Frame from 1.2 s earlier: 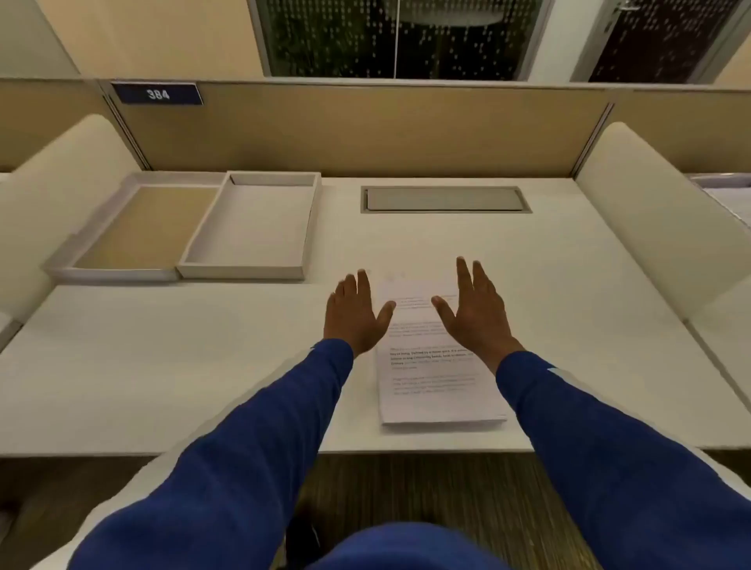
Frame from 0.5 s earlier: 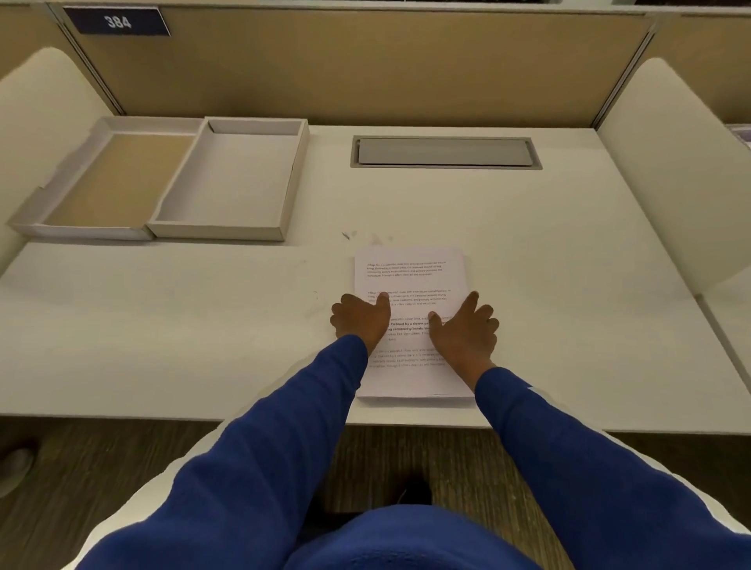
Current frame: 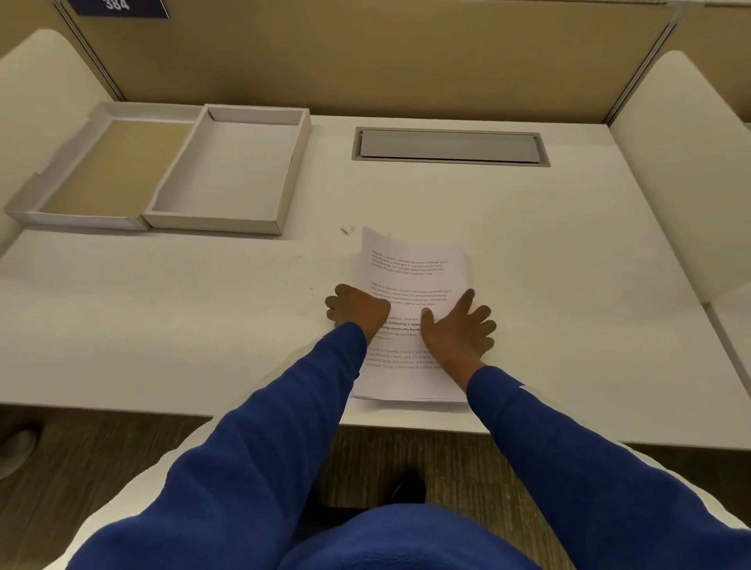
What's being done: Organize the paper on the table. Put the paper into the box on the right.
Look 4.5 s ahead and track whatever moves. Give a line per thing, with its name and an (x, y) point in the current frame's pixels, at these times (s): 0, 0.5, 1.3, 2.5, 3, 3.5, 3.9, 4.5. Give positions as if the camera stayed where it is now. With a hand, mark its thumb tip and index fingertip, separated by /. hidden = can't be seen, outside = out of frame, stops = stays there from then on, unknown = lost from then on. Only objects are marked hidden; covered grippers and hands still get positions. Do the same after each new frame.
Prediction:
stack of printed white paper: (411, 317) (411, 317) (426, 276) (409, 245) (410, 238) (406, 233) (408, 237) (385, 226)
left hand: (385, 305)/(351, 296) (401, 297)/(364, 294) (399, 257)/(402, 230) (338, 142)/(350, 170) (374, 186)/(363, 160) (365, 186)/(355, 162) (368, 194)/(358, 171) (345, 243)/(345, 231)
right hand: (427, 309)/(475, 293) (427, 309)/(473, 286) (455, 260)/(467, 280) (493, 163)/(474, 178) (460, 191)/(481, 170) (452, 197)/(470, 177) (454, 205)/(475, 181) (420, 242)/(431, 227)

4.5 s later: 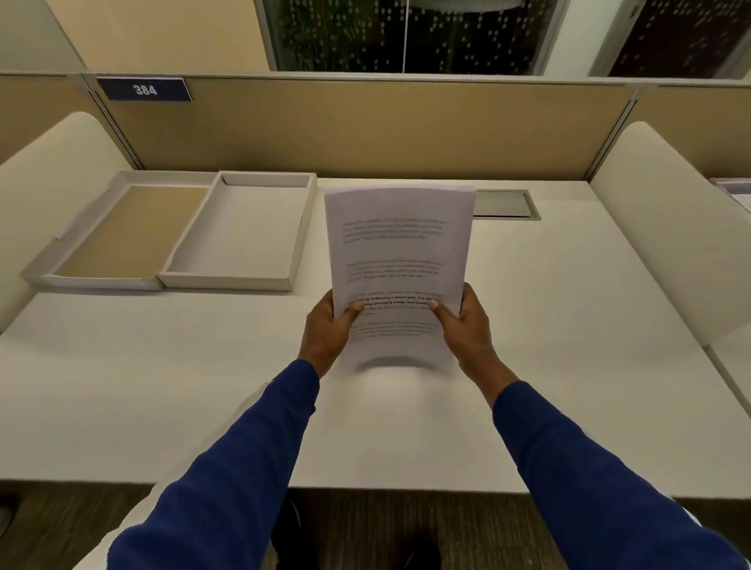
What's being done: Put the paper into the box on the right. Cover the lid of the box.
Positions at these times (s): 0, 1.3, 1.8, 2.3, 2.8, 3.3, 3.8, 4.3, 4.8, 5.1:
stack of printed white paper: (398, 284) (239, 219) (247, 225) (241, 227) (241, 227) (241, 227) hidden hidden hidden hidden
green and white hinged box lid: (129, 230) (129, 230) (129, 230) (129, 230) (131, 227) (129, 167) (249, 216) (255, 226) (255, 234) (258, 237)
left hand: (360, 301)/(359, 289) (212, 230)/(208, 227) (216, 235)/(211, 234) (130, 242)/(107, 240) (103, 267)/(86, 270) (117, 231)/(77, 208) (199, 274)/(209, 246) (177, 245)/(159, 252) (160, 263)/(164, 272) (165, 271)/(167, 281)
right hand: (432, 298)/(441, 284) (262, 218)/(277, 222) (269, 225)/(294, 225) (275, 237)/(300, 223) (292, 257)/(305, 237) (293, 259)/(305, 243) (310, 230)/(298, 246) (288, 243)/(301, 247) (289, 256)/(301, 257) (290, 265)/(303, 264)

